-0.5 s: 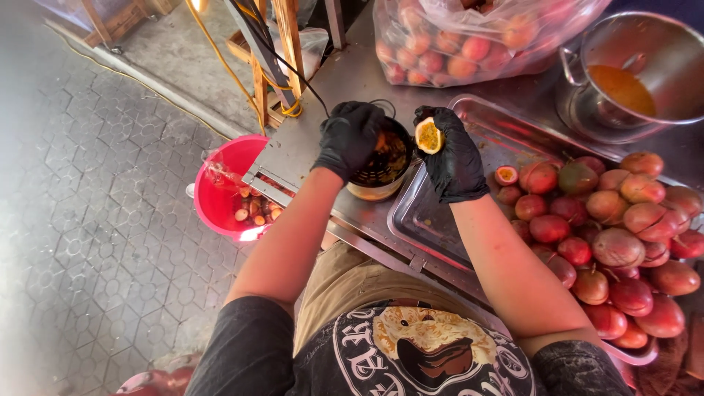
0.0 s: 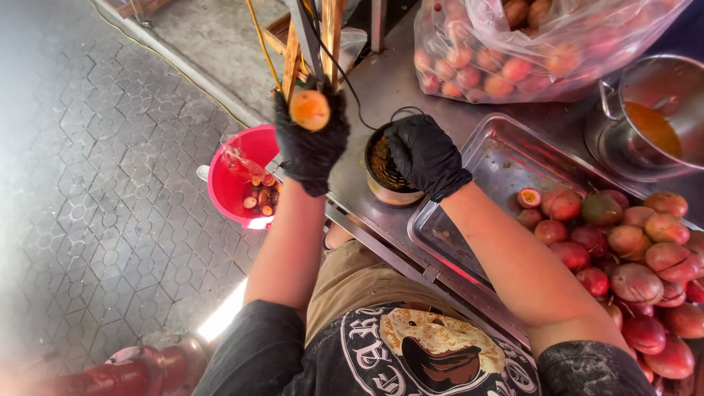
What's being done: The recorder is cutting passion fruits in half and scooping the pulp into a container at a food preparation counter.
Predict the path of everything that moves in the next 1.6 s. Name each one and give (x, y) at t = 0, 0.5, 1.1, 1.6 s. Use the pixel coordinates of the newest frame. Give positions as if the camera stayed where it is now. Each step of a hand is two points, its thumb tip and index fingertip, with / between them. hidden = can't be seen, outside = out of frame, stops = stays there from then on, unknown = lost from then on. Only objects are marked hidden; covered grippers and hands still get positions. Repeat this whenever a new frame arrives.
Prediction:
passion fruit half: (310, 110) (213, 149) hidden hidden
left hand: (275, 94)/(312, 76) (193, 150)/(210, 140) (230, 100)/(234, 81) (421, 111)/(419, 80)
right hand: (393, 147)/(392, 132) (386, 157)/(379, 144) (384, 158)/(381, 150) (451, 97)/(446, 70)

